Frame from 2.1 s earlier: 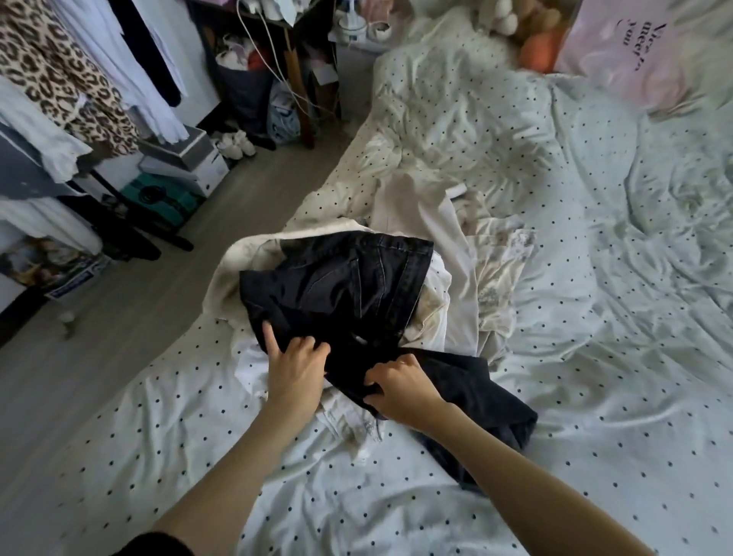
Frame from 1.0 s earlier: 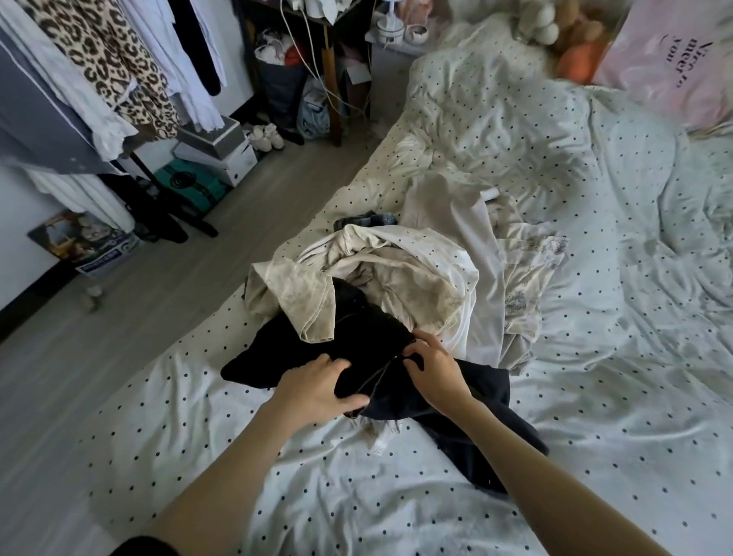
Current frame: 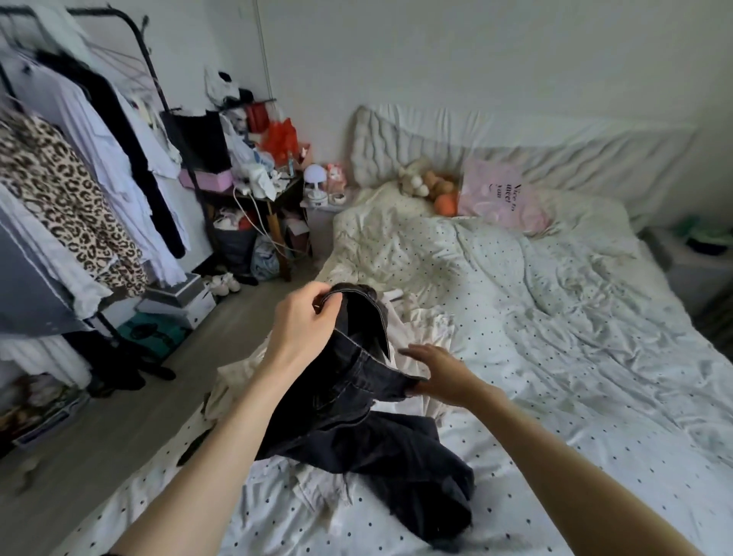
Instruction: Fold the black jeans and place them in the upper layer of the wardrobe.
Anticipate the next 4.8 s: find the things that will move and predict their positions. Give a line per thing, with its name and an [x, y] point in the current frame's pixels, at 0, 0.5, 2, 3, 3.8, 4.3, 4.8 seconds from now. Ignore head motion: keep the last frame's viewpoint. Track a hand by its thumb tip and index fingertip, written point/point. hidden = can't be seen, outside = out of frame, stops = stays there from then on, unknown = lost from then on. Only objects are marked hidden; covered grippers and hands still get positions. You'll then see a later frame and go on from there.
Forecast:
black jeans: [344, 407] [463, 470] outside hidden outside outside outside
left hand: [336, 288]/[339, 292] [388, 380]/[367, 309] outside unknown
right hand: [404, 385]/[401, 348] [603, 306]/[577, 297] unknown

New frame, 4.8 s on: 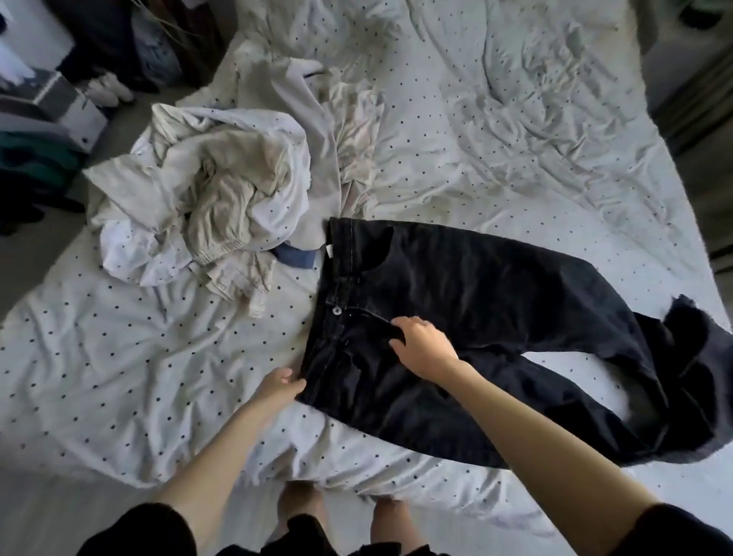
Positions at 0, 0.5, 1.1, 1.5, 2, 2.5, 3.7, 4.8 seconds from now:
black jeans: [493, 338] [487, 348] [496, 342] [537, 347] [552, 337] [586, 325] [571, 314] [654, 372]
left hand: [303, 379]/[289, 370] [387, 348]/[371, 316] [594, 328]/[599, 294] [618, 357]/[617, 323] [654, 333]/[643, 304] [695, 307]/[685, 306] [695, 372]/[678, 345] outside
right hand: [391, 336]/[393, 316] [462, 288]/[464, 257] [635, 327]/[635, 308] [725, 385]/outside [698, 334]/[702, 314] [723, 326]/[714, 315] outside outside

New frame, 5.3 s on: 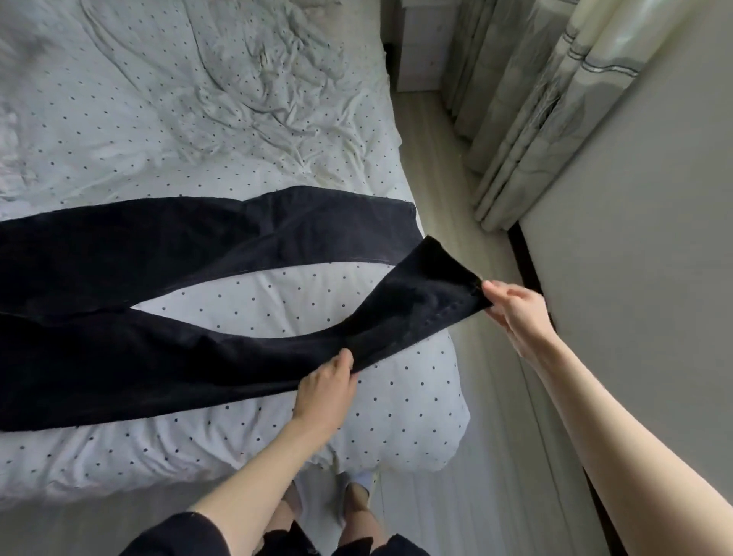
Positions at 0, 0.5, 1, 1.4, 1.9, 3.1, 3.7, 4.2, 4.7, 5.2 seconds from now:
black jeans: [172, 298] [212, 298] [222, 302] [211, 295] [210, 310] [169, 269] [201, 262] [161, 260] [221, 256] [249, 257]
left hand: [353, 370]/[345, 359] [324, 359]/[339, 339] [319, 316]/[321, 313] [303, 315]/[307, 293] [117, 422]/[129, 373] [12, 253]/[31, 240] [82, 215]/[85, 206] [201, 225]/[201, 201] [286, 247]/[285, 217] [315, 234]/[312, 207]
right hand: [480, 286]/[477, 301] [445, 339]/[448, 334] [415, 305]/[414, 306] [378, 306]/[381, 288] [242, 390]/[257, 346] [306, 230]/[307, 222] [303, 196]/[306, 193] [335, 237]/[343, 229] [386, 203]/[390, 200] [381, 219]/[394, 207]

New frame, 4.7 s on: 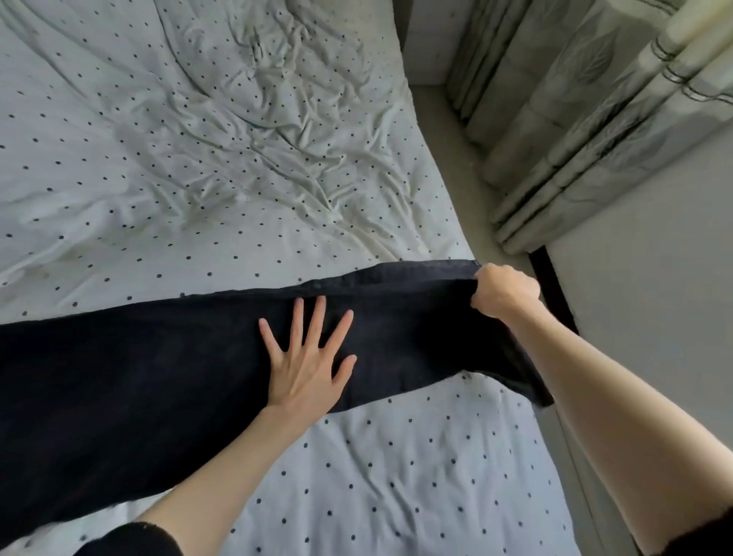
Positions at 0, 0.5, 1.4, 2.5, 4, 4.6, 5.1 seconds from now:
black jeans: [246, 373] [284, 364] [304, 349] [250, 391] [66, 440] [95, 466] [187, 431]
left hand: [348, 364]/[342, 316] [379, 330]/[371, 290] [359, 388]/[391, 343] [270, 439]/[275, 392] outside [17, 482]/outside outside
right hand: [484, 292]/[483, 282] [454, 295]/[465, 275] [500, 338]/[501, 336] [362, 389]/[374, 354] outside [134, 382]/[120, 380] [71, 474]/[83, 429]

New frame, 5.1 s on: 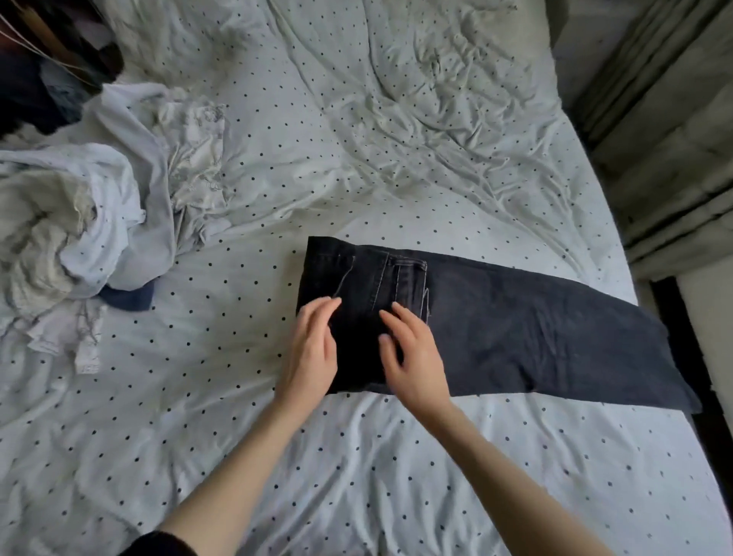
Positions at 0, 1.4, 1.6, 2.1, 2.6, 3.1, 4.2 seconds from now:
black jeans: [452, 327] [550, 340] [542, 338] [647, 334] [619, 341] [630, 330] [582, 321]
left hand: [321, 328]/[333, 296] [473, 338]/[444, 305] [487, 327]/[454, 313] [681, 357]/[648, 306] [613, 342]/[569, 325] [614, 323]/[587, 299] [623, 395]/[604, 353]
right hand: [382, 335]/[381, 311] [533, 370]/[531, 334] [525, 372]/[519, 337] [723, 327]/[683, 322] [640, 353]/[636, 340] [647, 343]/[634, 323] [642, 330]/[642, 307]

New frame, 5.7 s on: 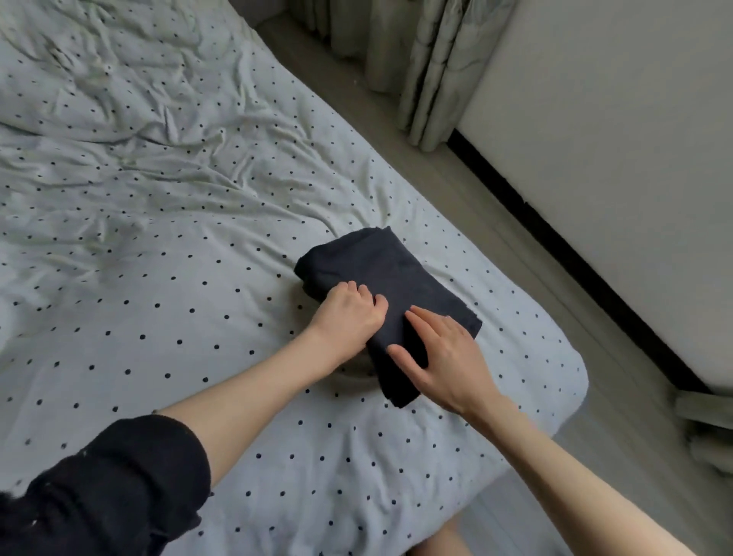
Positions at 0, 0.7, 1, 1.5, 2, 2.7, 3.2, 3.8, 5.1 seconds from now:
black jeans: [387, 300] [425, 305] [593, 334] hidden hidden hidden hidden hidden hidden
left hand: [359, 308]/[372, 298] [371, 332]/[401, 316] [582, 358]/[606, 352] unknown
right hand: [387, 349]/[407, 311] [482, 357]/[468, 331] [708, 444]/[697, 404] unknown

